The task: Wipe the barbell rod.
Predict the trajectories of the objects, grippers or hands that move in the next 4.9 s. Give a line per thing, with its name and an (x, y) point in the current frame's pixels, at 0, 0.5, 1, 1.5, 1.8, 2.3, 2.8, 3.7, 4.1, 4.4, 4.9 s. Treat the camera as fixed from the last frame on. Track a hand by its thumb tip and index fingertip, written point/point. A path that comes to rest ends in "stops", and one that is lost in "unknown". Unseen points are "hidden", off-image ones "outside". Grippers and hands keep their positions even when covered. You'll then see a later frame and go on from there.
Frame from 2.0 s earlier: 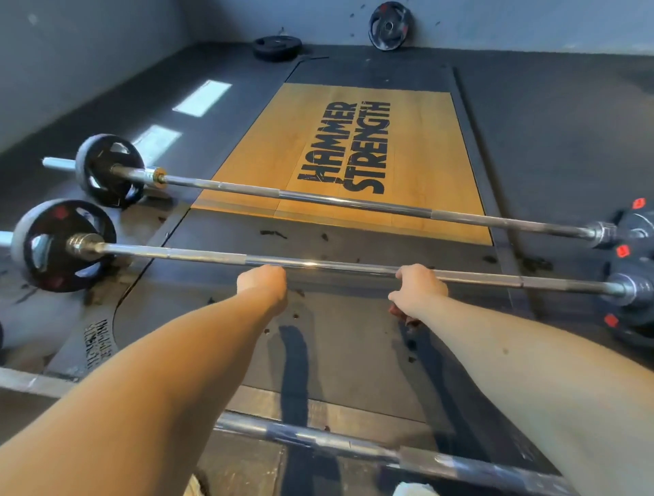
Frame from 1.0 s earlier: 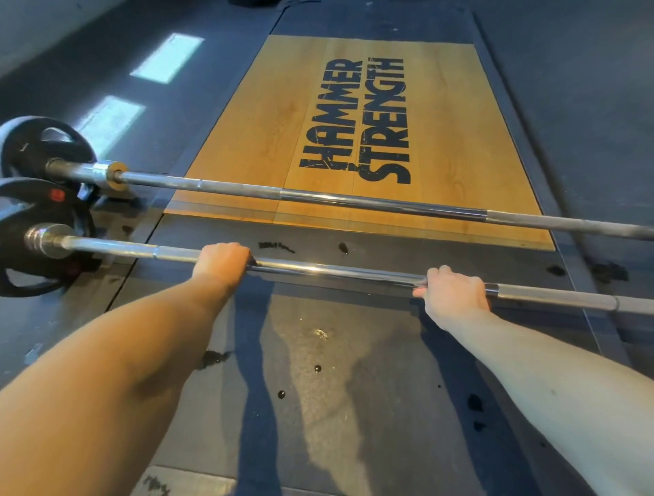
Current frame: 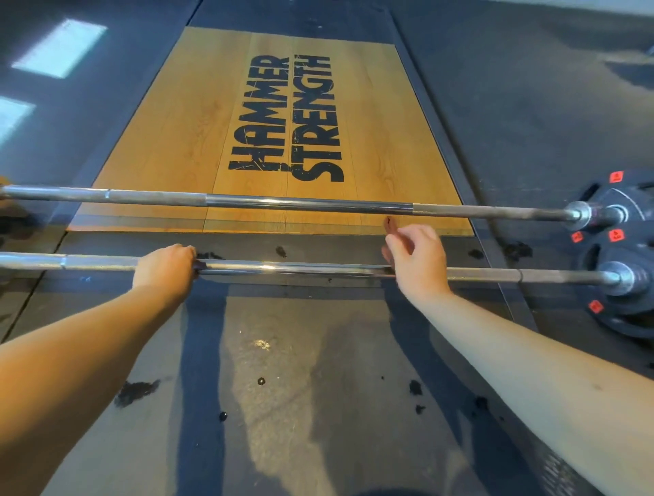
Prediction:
reddish-brown cloth: (394, 237) (333, 256) (304, 268) (251, 269) (351, 270) (339, 391) outside outside outside outside outside
steel barbell with black red-marked plates: (296, 269) (289, 266) (296, 267) (308, 268) (315, 261) (579, 270) stops
left hand: (194, 270)/(191, 262) (174, 277)/(167, 262) (143, 272)/(144, 257) (152, 278)/(144, 256) (196, 306)/(188, 281) (348, 399)/(335, 383) outside outside outside outside outside
right hand: (390, 239)/(393, 231) (328, 288)/(322, 252) (309, 279)/(312, 248) (275, 282)/(268, 249) (352, 282)/(355, 260) (372, 386)/(353, 377) outside outside outside outside outside

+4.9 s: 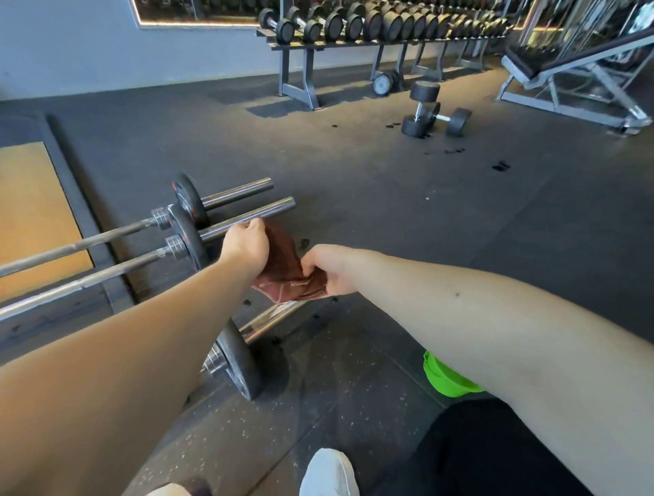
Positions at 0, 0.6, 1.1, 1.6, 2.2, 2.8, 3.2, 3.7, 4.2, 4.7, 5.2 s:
reddish-brown cloth: (286, 270) (306, 260) (308, 289) (325, 279) (325, 283) (336, 274) (338, 268) (313, 286) (295, 306) (279, 312) (297, 301)
steel barbell with dark gray plates: (219, 357) (219, 357) (219, 357) (237, 353) (239, 349) (240, 350) (245, 343) (240, 344) (240, 346) (203, 361) (201, 361)
left hand: (259, 223)/(271, 234) (286, 233)/(283, 242) (257, 314)/(255, 315) (276, 315)/(267, 306) (276, 314)/(270, 302) (272, 308)/(270, 304) (275, 302)/(272, 300) (272, 306)/(270, 301) (274, 309)/(268, 302) (242, 302)/(228, 300) (242, 300)/(222, 299)
right hand: (305, 277)/(294, 276) (313, 252)/(310, 254) (304, 305)/(294, 288) (323, 306)/(310, 270) (327, 317)/(311, 276) (334, 308)/(316, 272) (343, 288)/(326, 257) (331, 306)/(307, 274) (317, 325)/(294, 290) (282, 340)/(261, 301) (294, 334)/(275, 294)

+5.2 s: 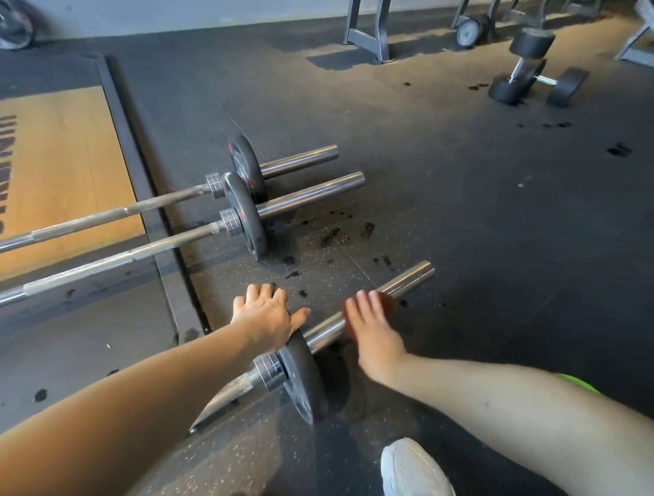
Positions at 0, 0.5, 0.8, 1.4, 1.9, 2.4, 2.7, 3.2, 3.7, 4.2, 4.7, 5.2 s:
reddish-brown cloth: (368, 311) (381, 301) (332, 333) (333, 326) (351, 313) (395, 285) (329, 334) (414, 274) (408, 262) (400, 278) (401, 303) (404, 276)
left hand: (306, 308)/(280, 298) (302, 304)/(280, 297) (303, 304)/(281, 297) (302, 301)/(282, 295) (302, 301)/(283, 296) (302, 301)/(284, 298) (300, 305)/(281, 300) (303, 307)/(284, 300) (380, 262)/(358, 243) (378, 225)/(365, 234) (397, 248)/(390, 231) (365, 256)/(366, 248)
right hand: (360, 350)/(342, 299) (380, 333)/(370, 282) (368, 351)/(325, 321) (353, 351)/(314, 322) (355, 341)/(326, 302) (406, 307)/(380, 273) (337, 359)/(306, 327) (418, 296)/(399, 266) (418, 242)/(398, 216) (422, 290)/(400, 210) (404, 250)/(390, 249) (455, 223)/(444, 216)

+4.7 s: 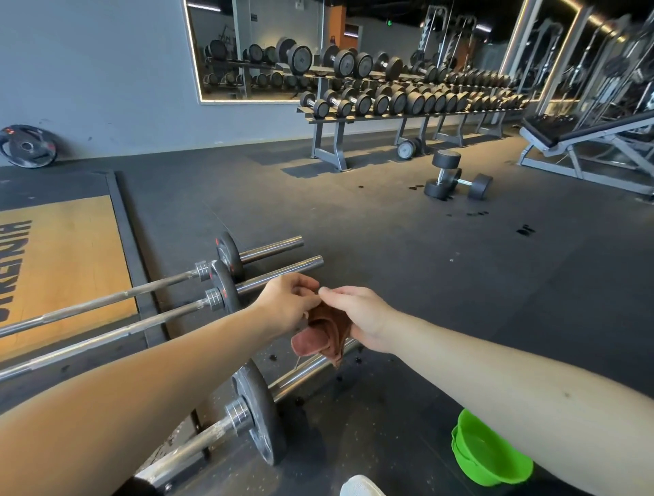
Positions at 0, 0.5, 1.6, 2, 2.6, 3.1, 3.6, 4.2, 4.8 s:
reddish-brown cloth: (323, 331) (326, 316) (304, 337) (310, 347) (321, 355) (342, 363) (342, 340) (357, 335) (286, 372)
steel barbell with dark gray plates: (224, 426) (224, 426) (224, 426) (224, 426) (224, 426) (224, 426) (227, 442) (223, 438) (227, 426)
left hand: (318, 298)/(316, 289) (302, 305)/(305, 301) (303, 321)/(313, 306) (312, 320)/(322, 297) (317, 337)/(306, 329) (329, 347)/(324, 349) (318, 352)/(311, 351) (300, 367)/(294, 368) (264, 369)/(245, 345)
right hand: (320, 298)/(316, 299) (350, 282)/(343, 279) (344, 342)/(342, 348) (337, 331)/(326, 341) (331, 336)/(325, 324) (350, 341)/(355, 339) (325, 350)/(330, 336) (349, 331)/(345, 329) (292, 382)/(275, 364)

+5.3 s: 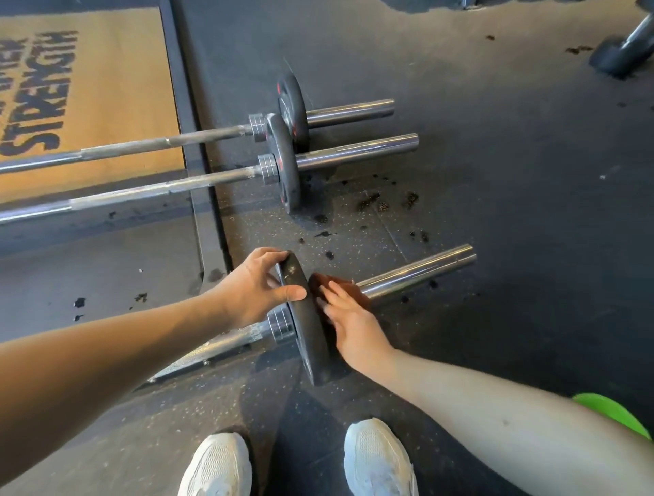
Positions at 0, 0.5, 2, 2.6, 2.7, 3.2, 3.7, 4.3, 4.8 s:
reddish-brown cloth: (335, 294) (377, 279) (327, 274) (354, 252) (332, 266) (380, 252) (365, 253) (368, 253) (328, 271)
steel barbell with dark gray plates: (264, 328) (270, 326) (257, 306) (252, 291) (259, 295) (257, 299) (262, 296) (260, 292) (266, 297)
left hand: (308, 291)/(286, 250) (313, 284)/(293, 246) (306, 292)/(281, 224) (296, 264)/(280, 224) (302, 272)/(283, 230) (281, 321)/(261, 273) (287, 314)/(269, 287) (291, 311)/(276, 282) (291, 316)/(272, 287)
right hand: (340, 316)/(321, 291) (380, 292)/(370, 269) (327, 289)/(317, 279) (351, 264)/(344, 252) (330, 280)/(320, 270) (376, 260)/(372, 246) (367, 258)/(362, 244) (376, 261)/(367, 247) (342, 283)/(328, 271)

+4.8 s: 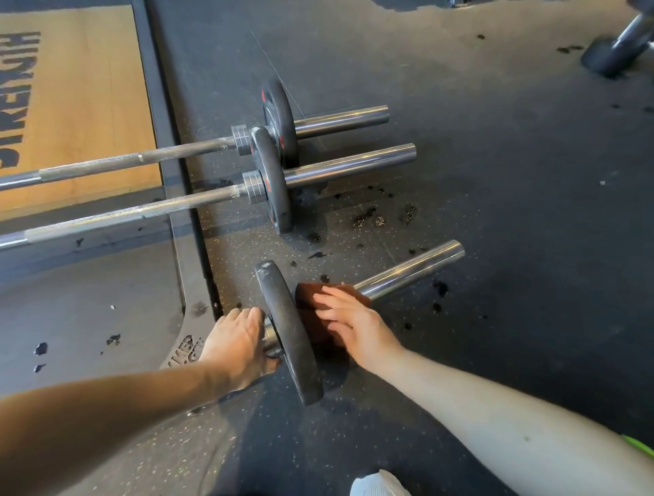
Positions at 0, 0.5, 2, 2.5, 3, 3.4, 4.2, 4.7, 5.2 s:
reddish-brown cloth: (325, 307) (324, 298) (315, 295) (314, 290) (336, 288) (404, 253) (434, 253) (369, 274) (329, 291)
steel barbell with dark gray plates: (255, 341) (248, 335) (232, 336) (234, 336) (236, 334) (238, 329) (242, 337) (244, 328) (244, 331)
left hand: (284, 360)/(261, 327) (280, 362)/(265, 317) (274, 351)/(254, 302) (270, 353)/(256, 315) (260, 351)/(251, 320) (265, 348)/(258, 314) (274, 359)/(260, 315) (268, 349)/(259, 317) (268, 341)/(259, 318)
right hand: (340, 320)/(324, 307) (326, 314)/(314, 297) (330, 302)/(316, 289) (312, 314)/(297, 297) (336, 307)/(324, 289) (402, 253)/(401, 245) (428, 264)/(429, 253) (376, 275)/(367, 266) (331, 301)/(323, 288)

